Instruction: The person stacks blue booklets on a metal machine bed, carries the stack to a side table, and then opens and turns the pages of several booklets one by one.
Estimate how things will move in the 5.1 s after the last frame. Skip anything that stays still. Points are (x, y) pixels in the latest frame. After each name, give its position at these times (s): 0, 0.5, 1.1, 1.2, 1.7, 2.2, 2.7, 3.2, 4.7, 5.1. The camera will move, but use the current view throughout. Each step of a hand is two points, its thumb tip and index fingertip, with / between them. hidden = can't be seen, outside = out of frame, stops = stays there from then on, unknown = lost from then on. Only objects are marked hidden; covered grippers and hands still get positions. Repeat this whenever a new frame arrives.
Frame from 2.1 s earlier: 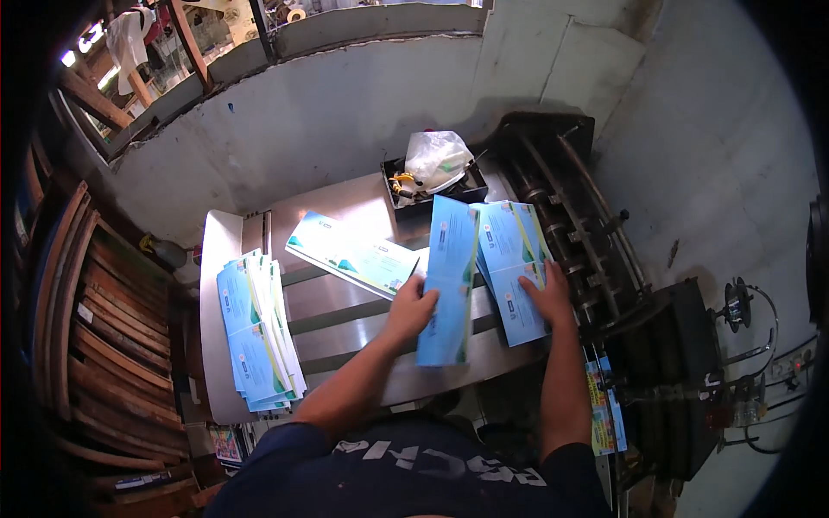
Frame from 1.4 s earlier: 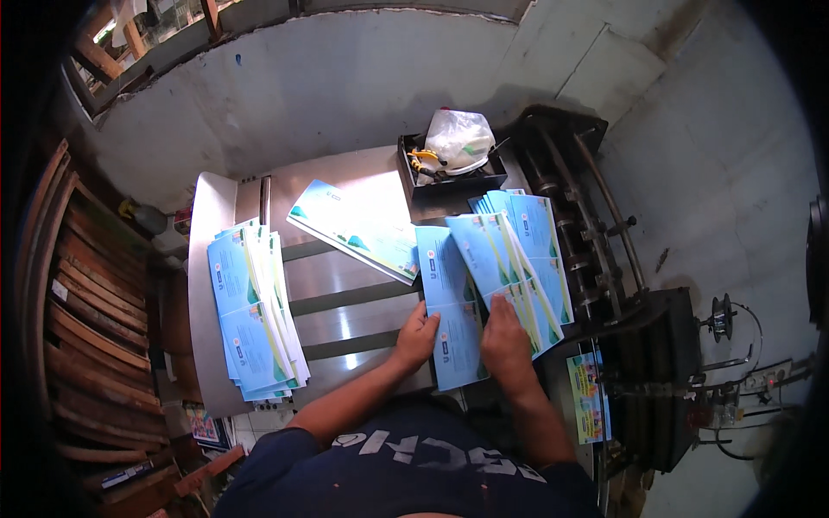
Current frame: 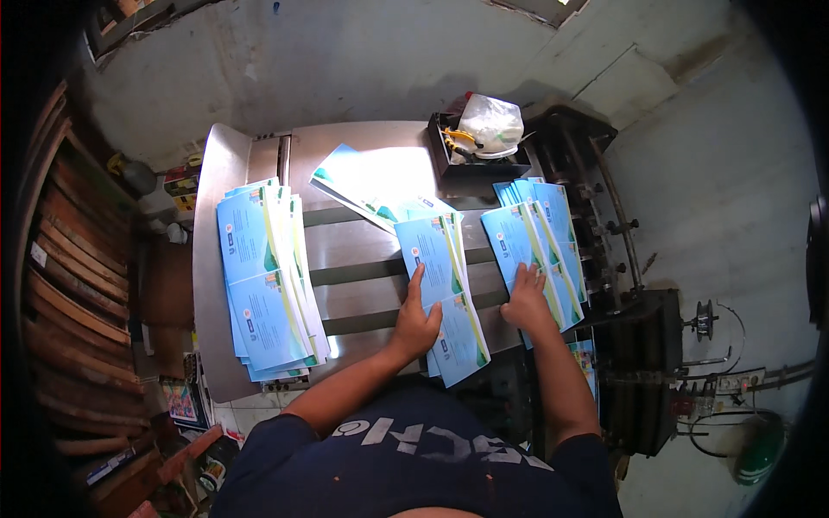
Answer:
stack of blue booklets: (442, 298) (443, 297) (446, 287) (447, 288) (445, 292) (442, 292) (440, 292) (442, 293) (446, 301) (432, 317)
fanned bunch of blue booklets: (553, 240) (553, 240) (553, 240) (553, 240) (553, 240) (553, 240) (547, 243) (540, 221) hidden hidden
left hand: (437, 306)/(420, 264) (445, 304)/(441, 280) (432, 296)/(429, 278) (436, 296)/(429, 276) (436, 303)/(430, 274) (435, 304)/(434, 283) (431, 302)/(421, 285) (433, 299)/(385, 264) (420, 328)/(419, 305) (416, 336)/(420, 312)
right hand: (509, 298)/(527, 267) (545, 288)/(555, 263) (568, 301)/(574, 269) (509, 304)/(515, 274) (519, 290)/(532, 268) (521, 297)/(524, 268) (513, 276)/(551, 233) (544, 257)/(548, 227) (453, 327)/(455, 293) (533, 300)/(538, 273)

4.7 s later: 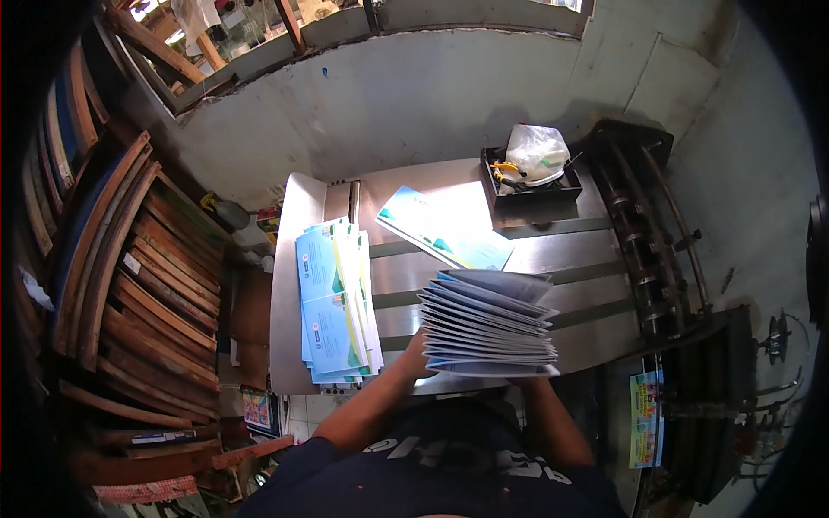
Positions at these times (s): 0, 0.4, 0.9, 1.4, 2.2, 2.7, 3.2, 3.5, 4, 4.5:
stack of blue booklets: (488, 324) (473, 338) (475, 343) (476, 345) (482, 339) (506, 340) (505, 341) (502, 341) (500, 340) (486, 350)
pile of blue booklets: (337, 300) (337, 300) (337, 300) (337, 300) (337, 300) (339, 301) (357, 294) (362, 298) (377, 305) (378, 278)
left hand: (465, 349)/(464, 327) (458, 355)/(460, 332) (455, 358)/(459, 332) (427, 354)/(428, 331) (417, 355)/(409, 306) (355, 295)/(328, 283) (360, 285)/(317, 273) (358, 282)/(307, 279) (374, 296)/(365, 289) (363, 304)/(346, 269)
right hand: (493, 349)/(496, 316) (582, 325)/(589, 297) (526, 366)/(535, 324) (526, 360)/(532, 344) (552, 363)/(558, 335) (564, 330)/(566, 312) (557, 329)/(560, 313) (555, 331)/(559, 314) (556, 330)/(559, 313) (552, 345)/(554, 324)

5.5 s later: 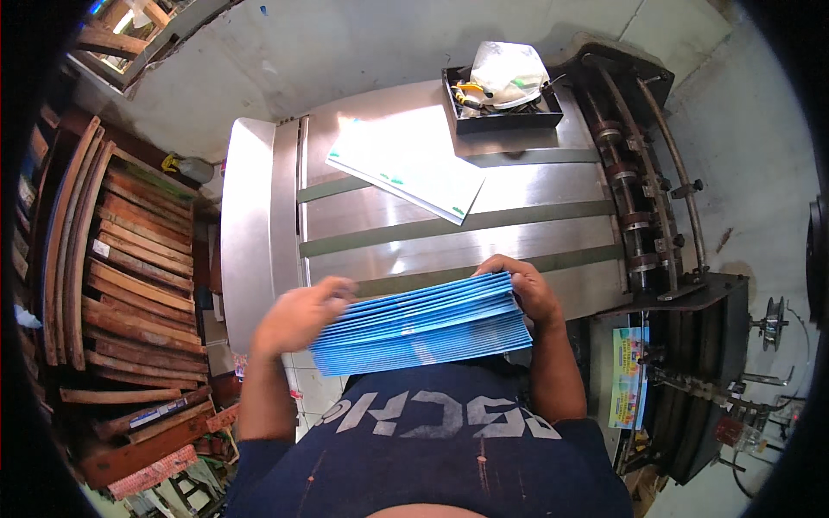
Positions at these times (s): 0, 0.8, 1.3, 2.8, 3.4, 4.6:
stack of blue booklets: (417, 326) (405, 314) (410, 336) (396, 319) (400, 315) (412, 313)
left hand: (343, 303)/(348, 292) (270, 331)/(310, 286) (336, 390)/(315, 308) (340, 347)/(298, 313) (340, 336)/(313, 309) (373, 316)/(339, 299)
right hand: (519, 281)/(475, 272) (537, 309)/(494, 253) (499, 385)/(507, 280) (463, 334)/(496, 270) (473, 334)/(488, 300) (442, 317)/(449, 268)

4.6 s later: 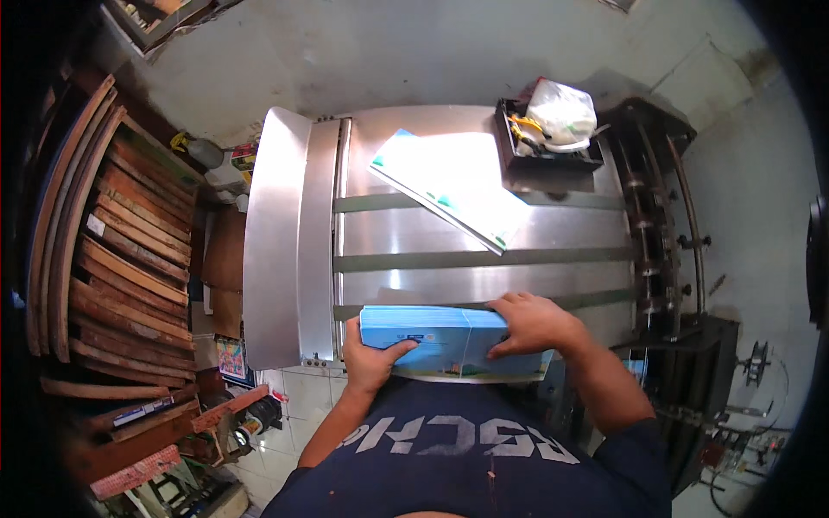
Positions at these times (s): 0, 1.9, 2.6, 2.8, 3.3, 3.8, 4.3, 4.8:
stack of blue booklets: (453, 342) (456, 359) (457, 360) (457, 365) (456, 349) (452, 342) (461, 399) (449, 514)
booklets with colorful cover: (449, 190) (440, 195) (478, 211) stops
left hand: (413, 341)/(376, 319) (431, 370)/(441, 341) (435, 378)/(444, 344) (434, 376)/(439, 344) (356, 366)/(342, 320) (369, 366)/(342, 329) (367, 372)/(351, 339) (419, 493)/(438, 465)
right hand: (483, 348)/(491, 301) (489, 223)/(511, 195) (539, 326)/(534, 267) (529, 390)/(528, 336) (526, 375)/(533, 319) (506, 365)/(545, 311) (506, 429)/(554, 411) outside

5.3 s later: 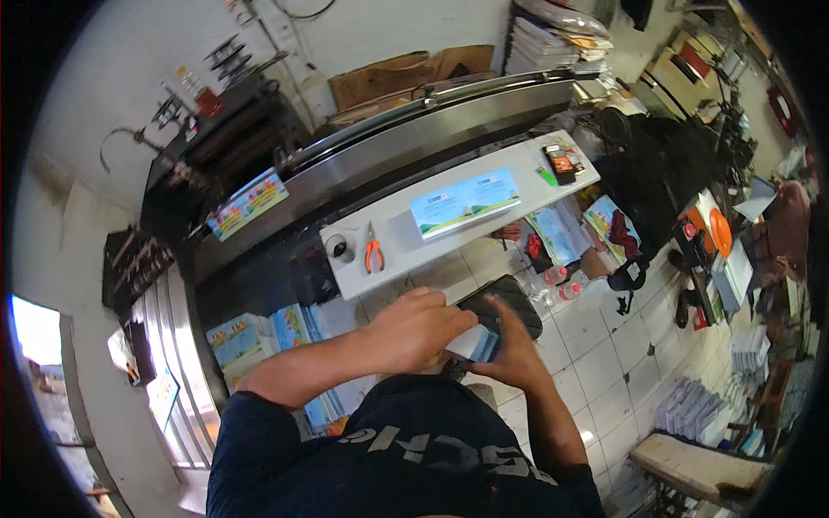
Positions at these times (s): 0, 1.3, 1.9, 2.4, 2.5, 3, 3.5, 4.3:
stack of blue booklets: (460, 342) (483, 227) (479, 212) (471, 206) (470, 206) (468, 210) (474, 208) (473, 202)
left hand: (447, 352)/(462, 315) (458, 224)/(453, 205) (467, 220)/(456, 188) (461, 226)/(449, 202) (461, 229)/(448, 206) (462, 230)/(450, 209) (452, 226)/(450, 204) (455, 214)/(449, 191)
right hand: (471, 367)/(501, 298) (493, 229)/(492, 238) (487, 223)/(482, 234) (475, 190)/(486, 169) (471, 193)/(480, 175) (474, 199)/(482, 184) (456, 208)/(461, 192) (463, 192)/(473, 174)

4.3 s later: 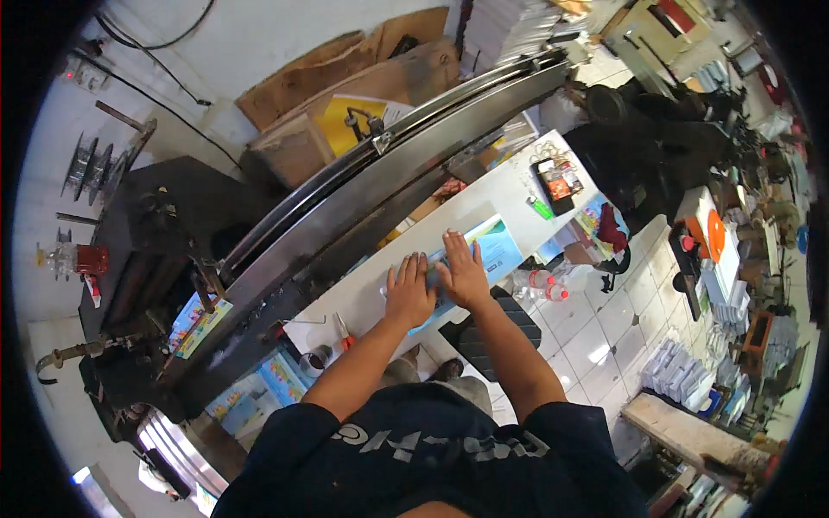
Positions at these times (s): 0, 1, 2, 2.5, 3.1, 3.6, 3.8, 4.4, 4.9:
stack of blue booklets: (453, 272) (462, 256) stops
booklets with colorful cover: hidden hidden (218, 485) (212, 484) (233, 493) (237, 498) (230, 506) (231, 496) (303, 475)
left hand: (432, 286)/(419, 255) (326, 468)/(318, 460) (224, 506)/(223, 515) (218, 502)/(209, 503) (230, 499)/(220, 498) (243, 506)/(233, 505) (231, 510)/(226, 504) (233, 514)/(237, 501) (282, 497)/(286, 488)
right hand: (440, 265)/(449, 234) (498, 405)/(505, 398) (328, 438)/(324, 418) (294, 434)/(292, 415) (339, 416)/(339, 398) (313, 430)/(309, 411) (296, 441)/(292, 425) (253, 506)/(230, 476) (351, 483)/(339, 466)

